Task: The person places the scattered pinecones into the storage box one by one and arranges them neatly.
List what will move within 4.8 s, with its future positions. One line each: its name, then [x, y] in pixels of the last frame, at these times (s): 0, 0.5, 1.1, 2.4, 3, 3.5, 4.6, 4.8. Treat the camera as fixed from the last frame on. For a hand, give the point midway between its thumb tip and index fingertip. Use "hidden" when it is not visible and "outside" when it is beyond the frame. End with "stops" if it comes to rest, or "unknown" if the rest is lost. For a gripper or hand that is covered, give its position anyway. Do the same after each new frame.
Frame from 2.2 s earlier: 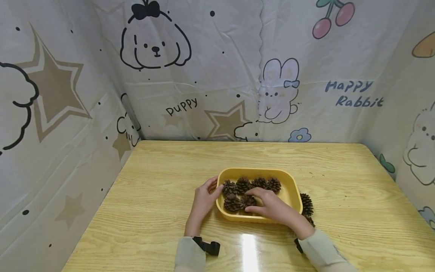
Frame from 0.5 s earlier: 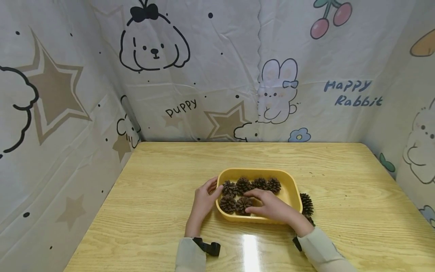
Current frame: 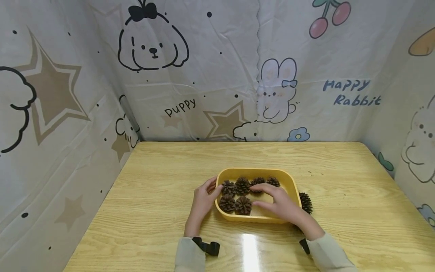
round brown pinecone: [305, 222] [305, 222] [305, 222] [303, 223] [306, 223] [309, 220] [328, 208] [328, 209]
right hand: [250, 194] [268, 194] [286, 199] [299, 221] [301, 221] [306, 217] [327, 205] [327, 205]

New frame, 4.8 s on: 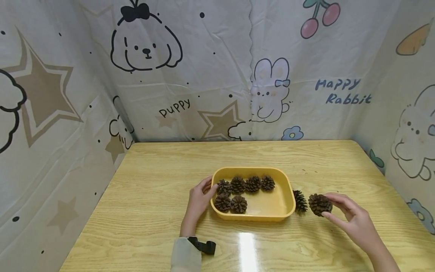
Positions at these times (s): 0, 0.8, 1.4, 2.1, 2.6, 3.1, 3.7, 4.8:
round brown pinecone: [320, 205] [303, 201] [286, 198] [265, 197] [257, 198] [255, 200] [254, 202] [254, 203]
right hand: [320, 202] [304, 198] [286, 195] [265, 195] [257, 197] [253, 197] [253, 200] [253, 201]

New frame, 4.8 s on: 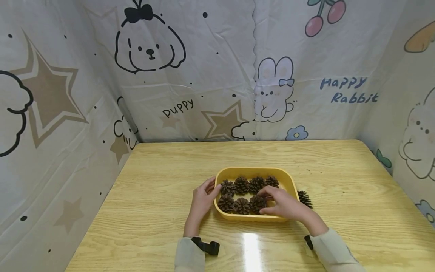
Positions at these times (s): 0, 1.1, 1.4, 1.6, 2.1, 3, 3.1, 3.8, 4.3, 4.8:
right hand: [257, 202] [260, 194] [270, 193] [278, 191] [298, 191] [302, 197] [301, 198] [302, 196] [306, 193] [308, 190]

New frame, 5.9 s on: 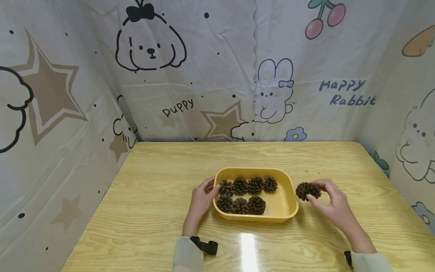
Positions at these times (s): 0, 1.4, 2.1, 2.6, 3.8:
spiky brown pinecone: [308, 191] [278, 200] [275, 203] stops
right hand: [306, 188] [273, 197] [271, 200] [270, 201] [267, 202]

